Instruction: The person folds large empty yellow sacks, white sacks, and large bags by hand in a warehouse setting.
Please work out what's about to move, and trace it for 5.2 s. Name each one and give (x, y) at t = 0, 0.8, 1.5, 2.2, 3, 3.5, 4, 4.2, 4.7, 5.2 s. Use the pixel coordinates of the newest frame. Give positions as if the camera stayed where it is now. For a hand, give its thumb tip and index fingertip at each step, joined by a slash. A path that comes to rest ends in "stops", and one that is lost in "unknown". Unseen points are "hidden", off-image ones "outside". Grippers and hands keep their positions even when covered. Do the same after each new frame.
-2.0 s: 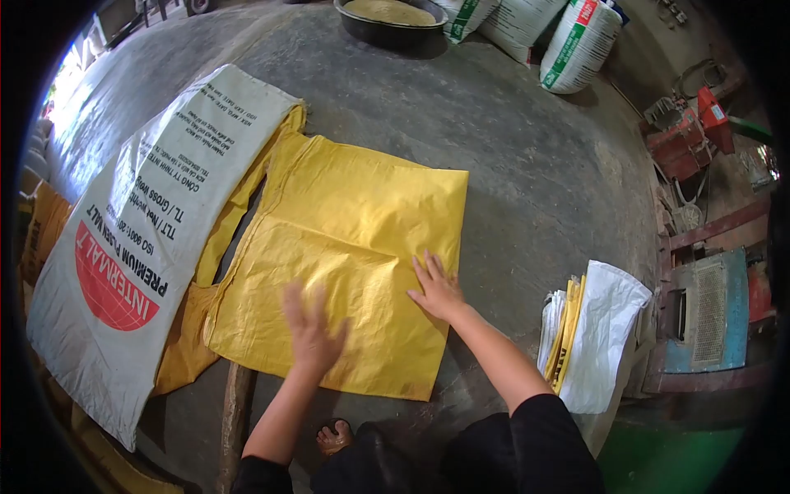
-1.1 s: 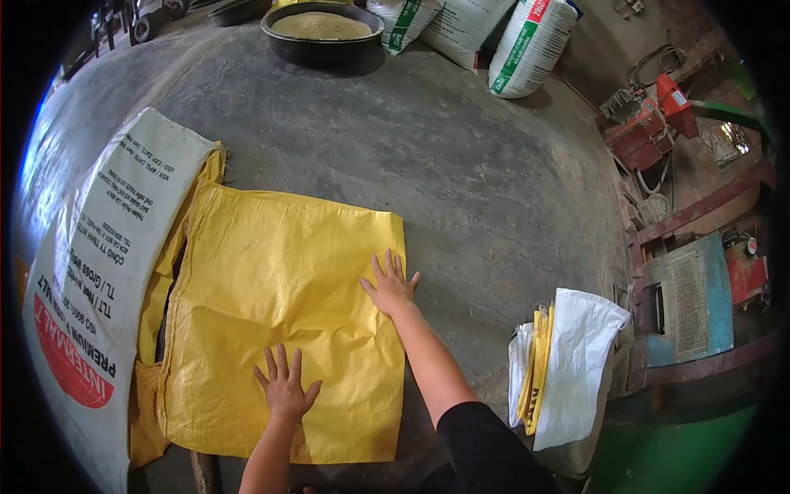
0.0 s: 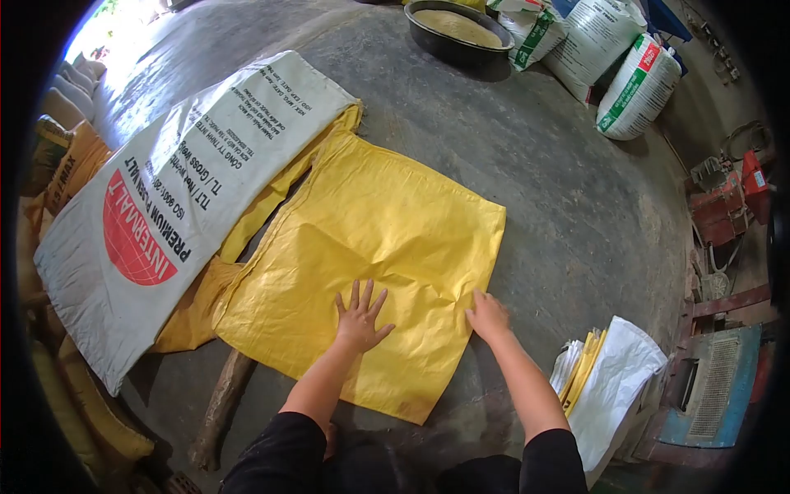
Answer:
yellow woven sack: (364, 272) (371, 279) (439, 297) (445, 306) (474, 308) (487, 309) (502, 304) (489, 318) (514, 375) (477, 317)
left hand: (391, 327)/(383, 291) (393, 298)/(396, 265) (437, 308)/(443, 279) (316, 339)/(301, 314) (361, 407)/(352, 375) (358, 397)/(372, 362) (361, 364)/(369, 351) (355, 378)/(369, 369) (395, 438)/(392, 421) (416, 273)/(418, 246)
right hand: (467, 311)/(477, 291) (442, 370)/(450, 382) (544, 380)/(539, 388) (495, 422)/(493, 421) (555, 374)/(546, 362) (577, 378)/(575, 367) (588, 358)/(580, 345) (583, 389)/(575, 381) (619, 410)/(612, 404) (584, 298)/(576, 295)

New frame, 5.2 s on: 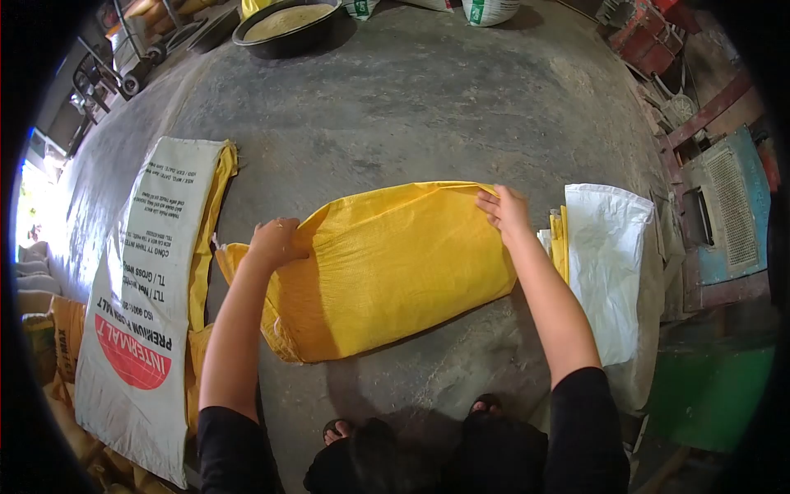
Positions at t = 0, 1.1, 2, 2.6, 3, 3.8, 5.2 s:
yellow woven sack: (383, 266) (383, 270) (385, 276) (382, 276) (375, 283) (377, 285) (357, 264)
left hand: (306, 258)/(298, 233) (363, 313)/(345, 290) (395, 354)/(391, 324) (393, 352)/(390, 322) (328, 332)/(302, 310) (321, 333)/(293, 312) (383, 282)/(377, 264)
right hand: (497, 186)/(490, 188) (422, 252)/(429, 227) (425, 322)/(419, 294) (470, 281)/(480, 256) (468, 281)/(478, 256) (501, 277)/(517, 279) (435, 271)/(451, 277)

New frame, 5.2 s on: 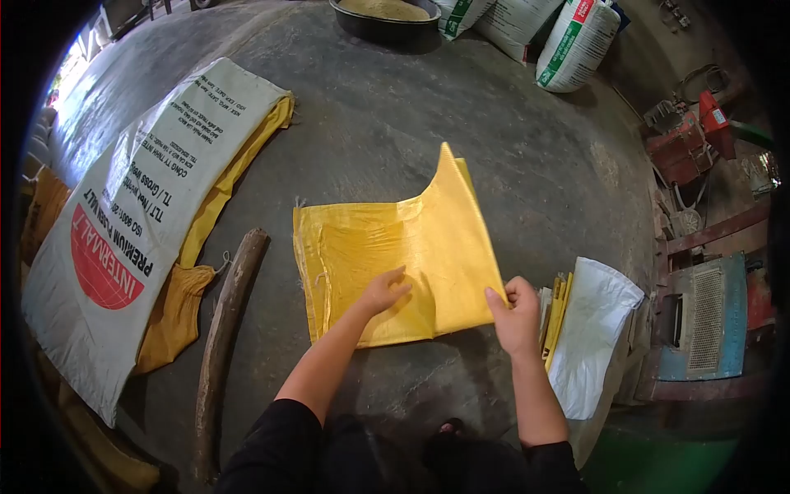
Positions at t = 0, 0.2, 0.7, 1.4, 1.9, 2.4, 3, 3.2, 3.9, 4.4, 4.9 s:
yellow woven sack: (401, 262) (376, 268) (359, 266) (358, 266) (356, 271) (361, 273) (360, 265) (361, 266) (368, 270) (392, 280) (403, 300)
left hand: (410, 287)/(404, 268) (360, 268)/(358, 263) (297, 293)/(314, 307) (326, 301)/(322, 305) (327, 311)/(317, 306) (329, 310)/(312, 296) unknown
right hand: (488, 290)/(500, 300) (441, 293)/(452, 298) (330, 330)/(335, 319) (328, 349)/(326, 338) (371, 307)/(374, 275) (375, 314)/(381, 285) (387, 322)/(384, 294) (388, 321)/(384, 292) (424, 323)/(434, 321) (445, 332)/(444, 334) (453, 351)/(452, 355)

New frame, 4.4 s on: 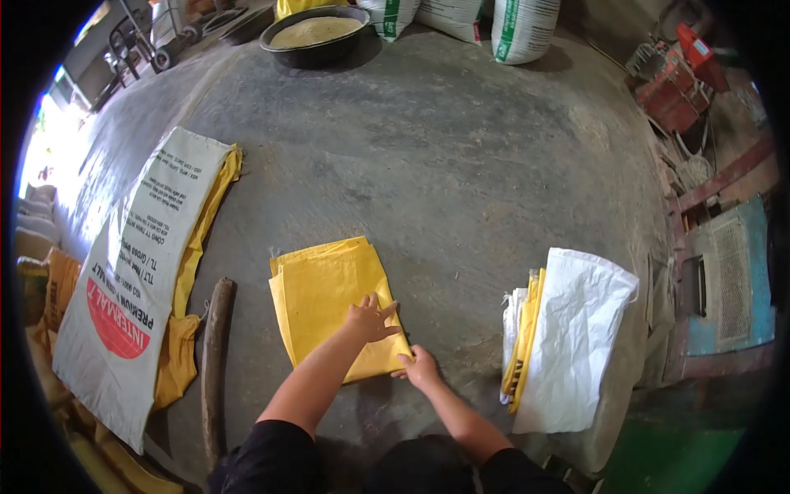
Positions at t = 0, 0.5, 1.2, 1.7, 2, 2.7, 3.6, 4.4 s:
yellow woven sack: (337, 309) (349, 327) (363, 329) (364, 293) (364, 290) (499, 317) (586, 357) (560, 351)
left hand: (400, 332)/(395, 302) (410, 321)/(398, 295) (353, 298)/(336, 271) (359, 340)/(344, 314) (310, 321)/(312, 310) (430, 340)/(436, 335) (536, 375)/(533, 370) (521, 376)/(523, 363)
right hand: (399, 354)/(401, 354) (409, 372)/(411, 375) (425, 376)/(422, 376) (414, 342)/(421, 346) (416, 320)/(423, 325) (555, 368)/(550, 356) (589, 354)/(615, 338) (551, 329)/(572, 314)

